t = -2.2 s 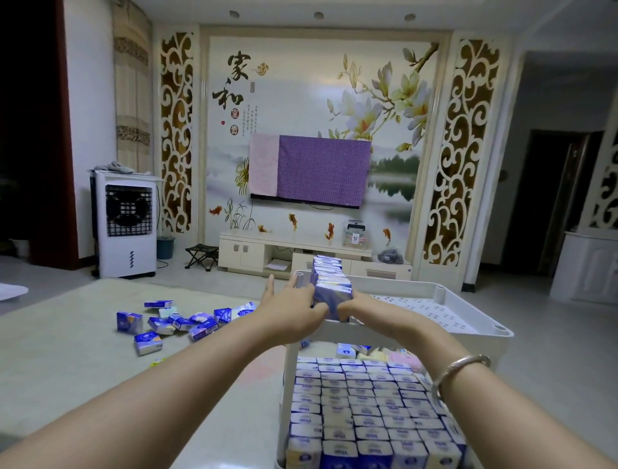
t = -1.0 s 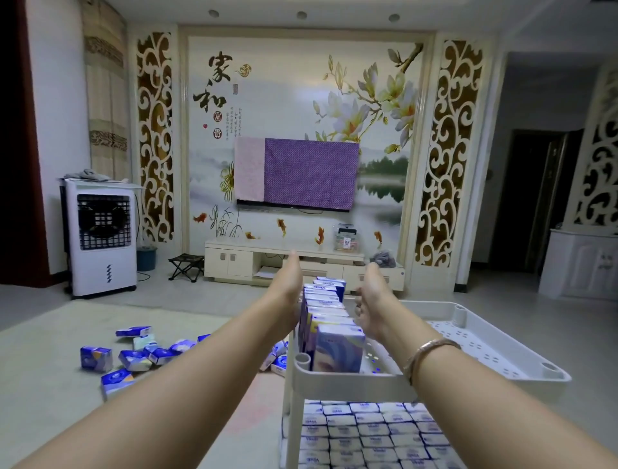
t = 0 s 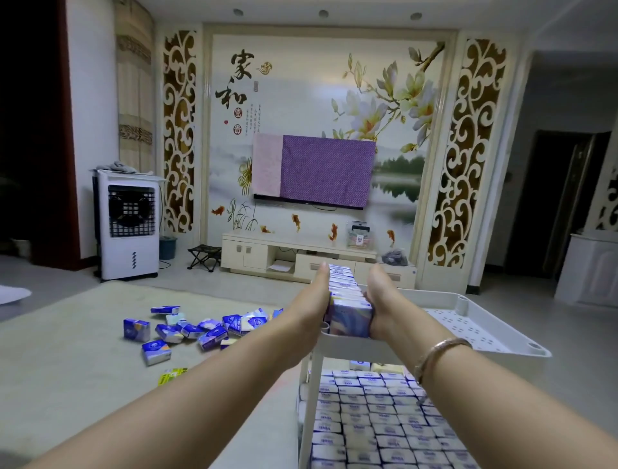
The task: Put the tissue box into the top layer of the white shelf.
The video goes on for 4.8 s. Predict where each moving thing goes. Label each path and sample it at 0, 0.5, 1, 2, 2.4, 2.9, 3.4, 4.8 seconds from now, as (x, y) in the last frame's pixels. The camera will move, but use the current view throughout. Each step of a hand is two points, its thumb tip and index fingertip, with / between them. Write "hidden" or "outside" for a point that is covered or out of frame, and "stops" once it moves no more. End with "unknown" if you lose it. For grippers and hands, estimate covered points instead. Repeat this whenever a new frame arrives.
blue tissue pack: (156, 352) (156, 352) (156, 352) (148, 345) (207, 394) (213, 396) (197, 343) (370, 289)
blue tissue pack: (212, 337) (212, 337) (212, 337) (204, 358) (235, 398) (236, 414) (219, 346) (369, 278)
left hand: (322, 262)/(356, 292) (223, 273)/(232, 287) (119, 374)/(129, 357) (158, 349)/(146, 332) (215, 410)/(206, 372) (226, 406)/(217, 370) (215, 357)/(208, 316) (334, 278)/(340, 275)
right hand: (368, 265)/(333, 290) (286, 247)/(276, 253) (202, 356)/(194, 345) (210, 374)/(202, 351) (241, 423)/(223, 386) (221, 423)/(241, 398) (230, 322)/(210, 334) (369, 304)/(374, 293)

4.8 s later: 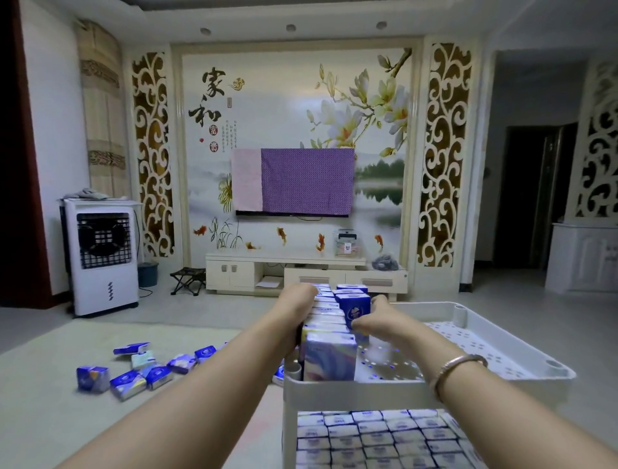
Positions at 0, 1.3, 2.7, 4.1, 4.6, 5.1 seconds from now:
blue and orange tissue pack: (127, 384) hidden (119, 400) (120, 308) (263, 286) (321, 278)
dark blue tissue pack: (202, 399) (202, 399) (197, 412) (167, 306) (289, 281) (340, 278)
blue and cream tissue pack: (232, 396) (232, 396) (221, 409) (195, 312) (340, 299) (358, 274)
left hand: (310, 300)/(317, 297) (74, 379)/(92, 366) (122, 410)/(116, 389) (155, 307)/(168, 253) (286, 257)/(282, 234) (335, 237)/(331, 244)
right hand: (354, 327)/(360, 312) (154, 361)/(149, 340) (190, 428)/(207, 397) (141, 315)/(152, 292) (341, 308)/(337, 252) (353, 269)/(347, 249)

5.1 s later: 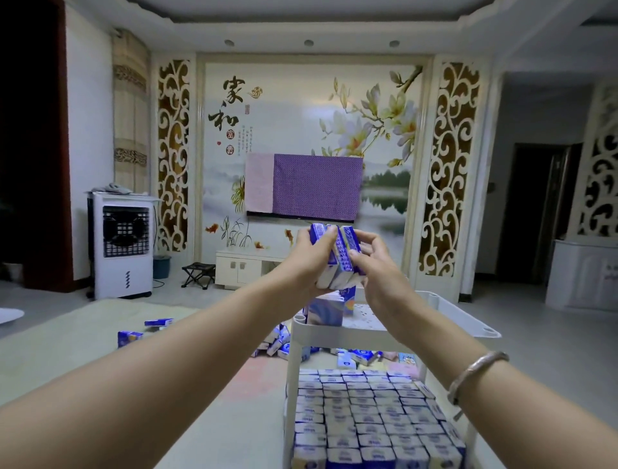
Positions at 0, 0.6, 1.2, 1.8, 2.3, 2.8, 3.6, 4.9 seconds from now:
blue and orange tissue pack: (323, 251) (376, 282) (350, 299) hidden hidden hidden hidden hidden
dark blue tissue pack: (336, 255) (374, 284) (351, 303) hidden hidden hidden hidden hidden
blue and cream tissue pack: (350, 255) (378, 280) (350, 295) hidden hidden hidden hidden hidden
blue and orange tissue pack: (129, 339) (129, 339) (129, 339) (129, 339) (129, 339) (129, 339) (134, 352) (304, 245)
dark blue tissue pack: (182, 343) (182, 343) (182, 343) (182, 343) (182, 343) (182, 343) (193, 368) (334, 254)
left hand: (334, 227)/(332, 233) (315, 236)/(309, 236) (316, 282)/(330, 286) (252, 268)/(263, 259) (135, 351)/(143, 334) (147, 347)/(123, 324) (133, 369)/(149, 346) (322, 240)/(323, 248)
right hand: (345, 248)/(341, 235) (370, 289)/(369, 271) (353, 314)/(345, 306) (321, 259)/(295, 230) (203, 345)/(195, 331) (176, 348)/(186, 328) (194, 377)/(195, 360) (335, 268)/(343, 251)

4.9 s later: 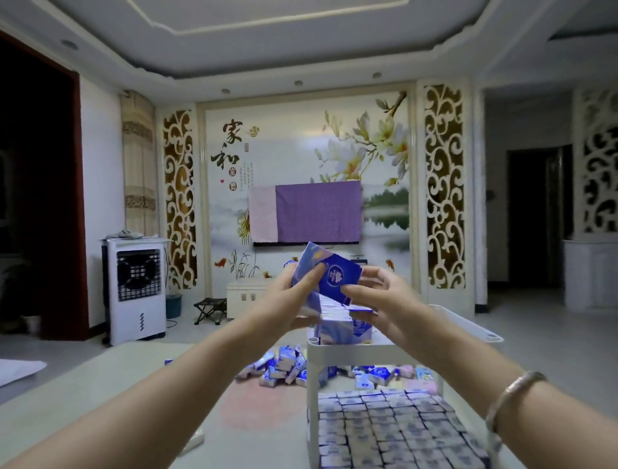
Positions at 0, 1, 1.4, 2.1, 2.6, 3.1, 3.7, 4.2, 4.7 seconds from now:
blue and orange tissue pack: (311, 273) (369, 297) (366, 323) (367, 328) stops
dark blue tissue pack: (338, 278) (376, 330) (380, 317) hidden hidden hidden hidden hidden hidden
blue and orange tissue pack: hidden hidden hidden hidden hidden hidden (268, 366) (268, 366) (242, 372)
dark blue tissue pack: hidden hidden hidden hidden hidden hidden (269, 357) (273, 359) (245, 365)
left hand: (326, 267)/(328, 273) (367, 298)/(364, 278) (367, 325)/(369, 305) (349, 336)/(342, 298) (343, 336)/(338, 294) (223, 356)/(227, 333) (237, 389)/(241, 373) (242, 376)/(244, 364) (241, 365)/(242, 379)
right hand: (339, 290)/(345, 274) (378, 318)/(378, 302) (374, 327)/(373, 306) (368, 337)/(368, 338) (375, 331)/(379, 302) (244, 333)/(238, 317) (260, 373)/(273, 356) (264, 374)/(276, 356) (249, 376)/(246, 362)

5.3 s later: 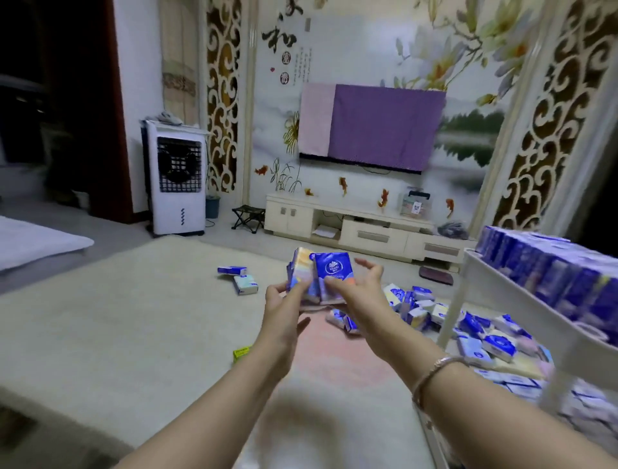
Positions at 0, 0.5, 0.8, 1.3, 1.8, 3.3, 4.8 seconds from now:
blue and orange tissue pack: (303, 273) (460, 147) outside (595, 245) (582, 260) hidden hidden
dark blue tissue pack: (334, 275) (559, 166) outside outside (612, 272) outside outside
light blue tissue pack: hidden (354, 323) (354, 323) (354, 323) (354, 323) (354, 323) (336, 271)
blue tissue pack: hidden (363, 321) (363, 321) (363, 321) (363, 321) (363, 321) (420, 305)
left hand: (311, 280)/(303, 282) outside/(531, 161) outside outside/(574, 237) (611, 253)/(565, 239) (290, 286)/(307, 273) (367, 281)/(347, 270)
right hand: (323, 280)/(347, 260) (528, 163)/(499, 160) outside outside outside (369, 270)/(363, 247) (390, 270)/(379, 281)

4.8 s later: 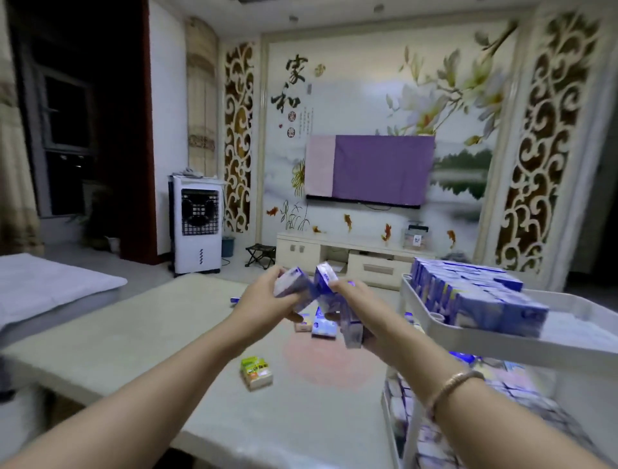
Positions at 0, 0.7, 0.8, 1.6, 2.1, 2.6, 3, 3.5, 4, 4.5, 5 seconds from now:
light blue tissue pack: (295, 287) (504, 262) (529, 254) (521, 302) (514, 288) hidden hidden hidden hidden hidden hidden
blue tissue pack: (340, 305) (579, 299) (614, 292) (572, 305) (534, 318) (529, 314) (554, 313) hidden hidden hidden hidden
blue tissue pack: (243, 299) (243, 299) (243, 299) (243, 299) (243, 299) (243, 299) (243, 299) (243, 299) (243, 299) (247, 306) (250, 318)
pale green tissue pack: (254, 310) (254, 310) (254, 310) (254, 310) (254, 310) (254, 310) (254, 310) (254, 310) (254, 310) (257, 317) (245, 321)
left hand: (310, 292)/(300, 287) (529, 267)/(480, 222) (556, 259)/(511, 195) (530, 312)/(519, 275) (506, 275)/(482, 284) (482, 282)/(468, 270) (455, 239)/(456, 246) (247, 310)/(259, 306) (247, 309)/(247, 290) (265, 319)/(259, 312) (250, 322)/(257, 318)
right hand: (325, 286)/(322, 293) (530, 227)/(489, 272) (566, 247)/(555, 264) (578, 297)/(574, 295) (529, 301)/(543, 289) (542, 330)/(520, 320) (563, 294)/(545, 259) (313, 311)/(302, 297) (285, 319)/(286, 306) (290, 329)/(287, 320) (305, 328)/(296, 315)

